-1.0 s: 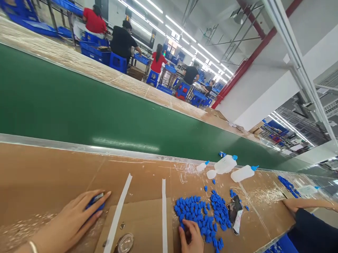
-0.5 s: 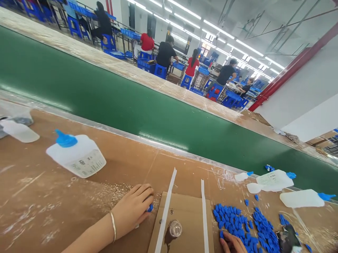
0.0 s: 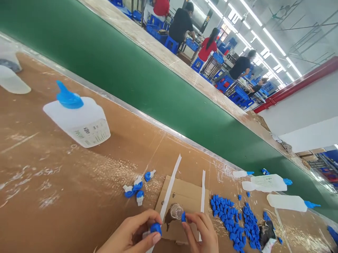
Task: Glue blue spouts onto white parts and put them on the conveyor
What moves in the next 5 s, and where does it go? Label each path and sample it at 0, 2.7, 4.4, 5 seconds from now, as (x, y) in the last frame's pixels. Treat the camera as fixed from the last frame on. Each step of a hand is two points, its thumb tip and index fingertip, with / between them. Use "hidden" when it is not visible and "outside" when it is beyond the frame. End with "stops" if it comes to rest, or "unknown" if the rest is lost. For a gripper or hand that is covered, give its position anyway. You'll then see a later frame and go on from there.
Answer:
blue and white plastic part: (155, 230) (164, 153) stops
blue and white plastic part: (139, 198) (143, 205) (162, 207) (180, 224)
left hand: (161, 232)/(162, 231) (141, 204)/(141, 207) (160, 204)/(170, 203) (178, 218)/(185, 214)
right hand: (183, 222)/(181, 219) (187, 224)/(186, 223) unknown

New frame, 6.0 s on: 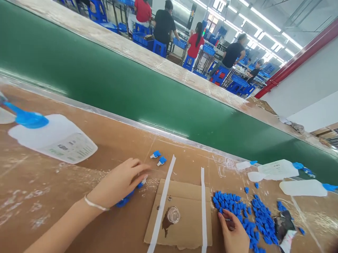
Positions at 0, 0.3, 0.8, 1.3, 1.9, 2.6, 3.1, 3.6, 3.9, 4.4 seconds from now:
blue and white plastic part: (142, 183) (143, 181) (148, 170) hidden hidden (150, 196) (154, 222) (158, 205) (154, 173) (144, 164)
small blue spout: (221, 211) (218, 212) (200, 218) (175, 217) (183, 215) (178, 216) hidden hidden hidden hidden
left hand: (146, 172)/(152, 171) (140, 182)/(145, 178) (137, 176)/(144, 181) (145, 166)/(151, 169) (149, 184)/(151, 186) (147, 196)/(163, 193) (158, 218)/(170, 211) (165, 206)/(170, 203) (157, 170)/(158, 170) (123, 197)/(133, 194)
right hand: (220, 211)/(220, 212) (217, 212)/(218, 213) (198, 222)/(199, 219) (172, 220)/(177, 223) (182, 223)/(184, 218) (177, 220)/(179, 219) unknown

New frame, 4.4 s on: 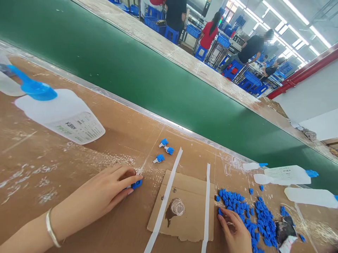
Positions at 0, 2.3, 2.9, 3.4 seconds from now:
blue and white plastic part: (136, 183) (165, 186) (156, 158) (156, 158)
small blue spout: hidden (215, 199) (218, 205) (216, 207)
left hand: (130, 185)/(140, 183) (163, 190)/(171, 187) (121, 189)/(136, 186) (124, 196)/(133, 192)
right hand: (219, 214)/(218, 212) (206, 214)/(206, 205) (217, 209)/(216, 206) (216, 211)/(216, 208)

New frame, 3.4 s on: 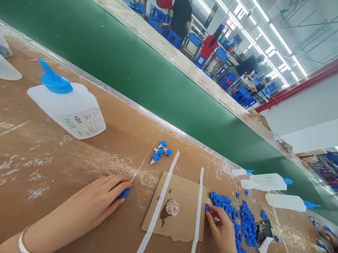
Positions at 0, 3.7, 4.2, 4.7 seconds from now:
handful of blue plastic pieces: hidden (238, 219) (263, 222) (225, 240)
right hand: (207, 212)/(207, 210) (240, 207)/(240, 207) (265, 216)/(254, 213) (231, 233)/(217, 229)

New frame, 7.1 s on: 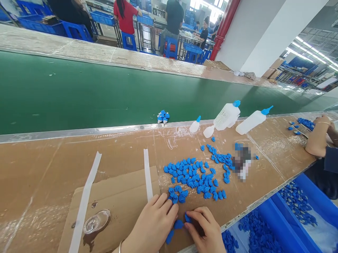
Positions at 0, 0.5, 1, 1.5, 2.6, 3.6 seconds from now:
left hand: (173, 209)/(172, 217) (169, 212)/(171, 223) (170, 203)/(175, 204) (172, 200)/(177, 201) (162, 196)/(172, 193) (162, 195)/(167, 196)
right hand: (188, 223)/(183, 217) (187, 208)/(181, 203) (187, 205)/(181, 206) (191, 205)/(185, 201) unknown

